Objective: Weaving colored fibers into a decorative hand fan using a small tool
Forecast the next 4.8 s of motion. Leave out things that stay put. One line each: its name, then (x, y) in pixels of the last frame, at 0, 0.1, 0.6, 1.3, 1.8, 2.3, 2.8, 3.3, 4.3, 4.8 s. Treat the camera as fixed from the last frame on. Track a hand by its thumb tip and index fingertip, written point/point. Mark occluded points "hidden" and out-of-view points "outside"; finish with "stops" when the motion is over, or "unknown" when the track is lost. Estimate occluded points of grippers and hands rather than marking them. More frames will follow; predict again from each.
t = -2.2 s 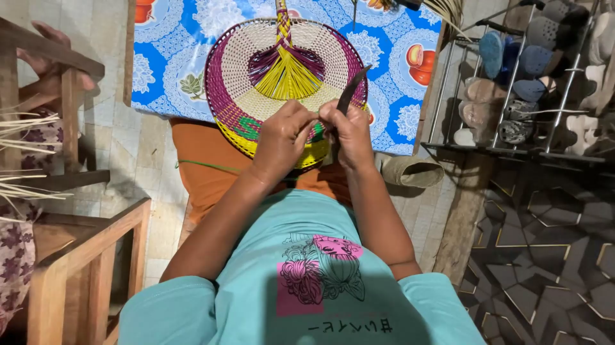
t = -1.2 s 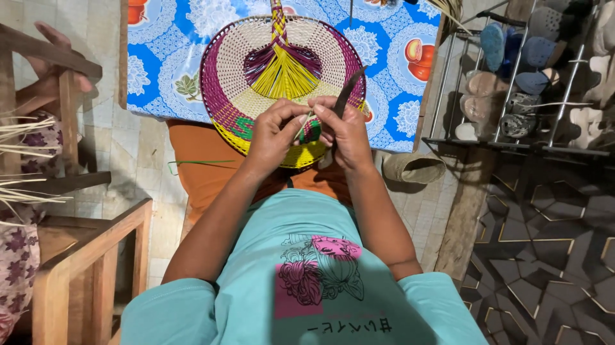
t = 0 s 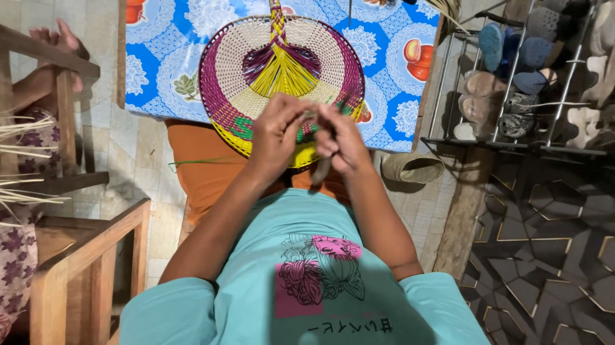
small dark-bladed knife: (330, 144) (328, 150) (487, 99) (340, 145) hidden hidden hidden hidden (354, 108) (356, 105)
thin green fiber strand: (221, 162) (220, 172) (386, 95) (365, 127) (311, 132) (308, 147) (329, 146) (325, 158) (383, 125) (385, 123)
left hand: (303, 114)/(314, 105) (298, 109)/(307, 95) (280, 144)/(284, 142) (300, 165)/(296, 170) (247, 163)/(247, 168) (309, 155)/(310, 158) (287, 159)/(287, 155) (321, 165)/(320, 164) (285, 116)/(281, 115) (284, 113)/(279, 114)
right hand: (322, 106)/(311, 111) (317, 115)/(304, 127) (473, 85)/(475, 82) (329, 147)/(333, 146) (527, 34)/(524, 27) (313, 146)/(308, 140) (388, 129)/(385, 134) (324, 155)/(324, 148) (341, 107)/(341, 112) (343, 102)/(342, 107)

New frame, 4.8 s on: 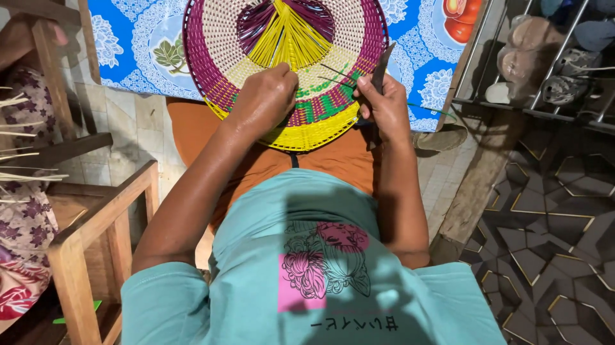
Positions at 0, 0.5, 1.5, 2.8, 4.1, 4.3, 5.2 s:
woven multicolored hand fan: (285, 56) (286, 56) (287, 54) (307, 49) (290, 50) (291, 50) (297, 54)
small dark-bladed knife: (377, 81) (376, 83) (377, 82) (387, 80) (377, 64) (371, 66) (348, 69)
thin green fiber strand: (411, 105) (413, 105) (414, 105) (420, 103) (342, 76) (340, 79) (411, 78)
right hand: (361, 78)/(360, 83) (359, 79)/(360, 85) (359, 77)/(360, 86) (365, 85)/(367, 89) (352, 78)/(366, 81) (349, 77)/(361, 82) (338, 77)/(343, 76)

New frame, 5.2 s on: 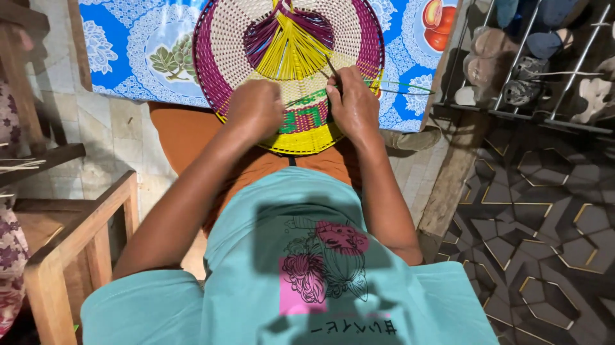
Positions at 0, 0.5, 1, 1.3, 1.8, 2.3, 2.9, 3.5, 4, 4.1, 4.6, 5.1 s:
small dark-bladed knife: (336, 79) (328, 82) (346, 88) (340, 88) (356, 81) (344, 84) (321, 87) (321, 85) (319, 85) (319, 88) (333, 84) (337, 80)
thin green fiber strand: (394, 86) (389, 84) (311, 100) (315, 95) (317, 95) (310, 97) (388, 87) (390, 87) (381, 88) (380, 92) (282, 107) (211, 108)
left hand: (277, 106)/(274, 108) (283, 114)/(279, 117) (294, 106)/(294, 104) (282, 111)/(274, 103) (289, 102)/(276, 102) (283, 110)/(277, 100) (275, 94)/(272, 95) (247, 110)/(245, 111) (264, 111)/(262, 113) (251, 114)/(248, 117) (240, 116)/(237, 120) (46, 147)/(41, 142)
right hand: (327, 86)/(332, 84) (307, 94)/(332, 82) (322, 100)/(331, 99) (326, 95)/(334, 102) (338, 94)/(354, 96) (322, 98)/(339, 96) (314, 97)/(316, 95) (313, 98)/(316, 95) (303, 99)/(320, 91) (303, 99)/(320, 91) (307, 111)/(326, 87) (310, 104)/(332, 83)

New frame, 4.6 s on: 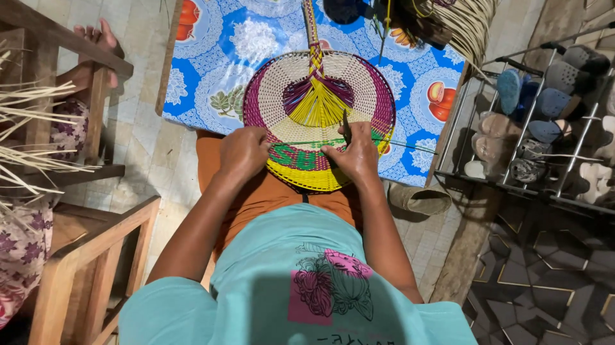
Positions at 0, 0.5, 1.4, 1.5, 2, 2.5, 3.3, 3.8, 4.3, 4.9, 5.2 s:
small dark-bladed knife: (347, 132) (351, 130) (364, 146) (352, 147) (308, 159) (363, 137) (330, 160) (356, 139) (359, 125) (345, 125) (346, 124)
thin green fiber strand: (303, 145) (243, 143) (284, 147) (293, 146) (250, 148) (254, 150) (254, 148) (319, 144) (328, 141) (313, 138) (313, 138)
left hand: (267, 147)/(263, 150) (108, 152)/(105, 148) (171, 171)/(183, 166) (219, 173)/(226, 173) (310, 188)/(309, 183) (293, 164)/(293, 166) (292, 175)/(289, 161) (281, 135)/(293, 137) (317, 140)/(313, 150) (299, 142)/(292, 147) (298, 142)/(291, 148)
right hand: (323, 151)/(341, 134) (326, 146)/(346, 131) (341, 140)/(342, 139) (329, 143)/(328, 139) (294, 180)/(321, 184) (334, 149)/(326, 137) (315, 179)/(326, 173) (342, 153)/(348, 156) (341, 135)/(345, 138) (334, 138)/(338, 138) (334, 138)/(338, 137)

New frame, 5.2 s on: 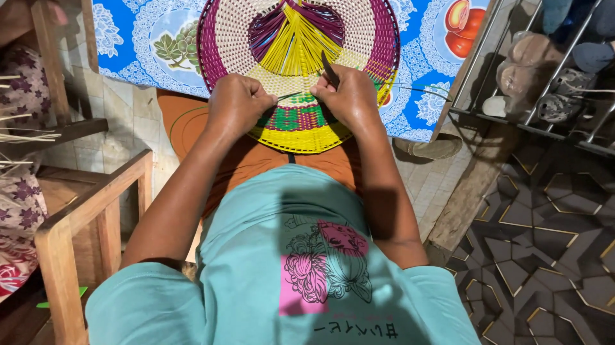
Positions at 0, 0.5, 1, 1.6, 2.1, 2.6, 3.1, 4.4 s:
small dark-bladed knife: (331, 73) (330, 73) (329, 76) (330, 72) (328, 73) (330, 73) (330, 71) (362, 74)
thin green fiber strand: (290, 94) (293, 94) (294, 94) (285, 93) (286, 94) (283, 93) (285, 91) (311, 92)
left hand: (273, 99)/(264, 107) (273, 98)/(267, 108) (270, 99)/(262, 104) (250, 92)/(246, 98) (257, 96)/(250, 96) (256, 98)/(247, 100) (253, 95)/(250, 101) (273, 109)/(267, 90)
right hand: (316, 93)/(320, 91) (316, 92)/(321, 90) (314, 93)/(318, 88) (314, 92)/(320, 89) (315, 91)/(319, 88) (313, 91)/(318, 89) (313, 92)/(318, 89) (347, 91)/(351, 92)

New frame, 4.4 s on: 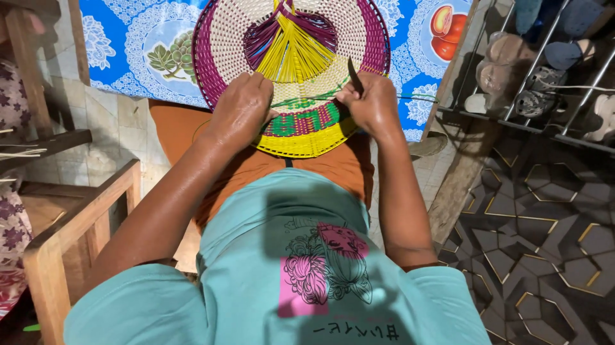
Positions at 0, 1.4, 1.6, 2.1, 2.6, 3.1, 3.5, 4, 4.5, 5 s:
small dark-bladed knife: (356, 80) (364, 129) (348, 144) (324, 90) (328, 83) (334, 85) (335, 86) (323, 85) (323, 86) (323, 81)
thin green fiber strand: (307, 99) (407, 94) (317, 98) (281, 103) (289, 101) (300, 102) (303, 102) (301, 103) (299, 101) (290, 99)
left hand: (269, 117)/(264, 98) (387, 72)/(383, 81) (425, 73)/(421, 85) (257, 102)/(261, 106) (270, 104)/(265, 115) (275, 103)/(270, 113) (279, 103)/(274, 109) (280, 104)/(275, 111) (278, 101)/(273, 106) (277, 103)/(265, 114)
right hand: (342, 97)/(346, 98) (377, 111)/(373, 102) (361, 124)/(364, 120) (305, 106)/(310, 98) (309, 92)/(316, 96) (323, 91)/(326, 99) (322, 93)/(326, 100) (317, 93)/(317, 99) (318, 97)/(316, 99) (307, 96)/(317, 98)

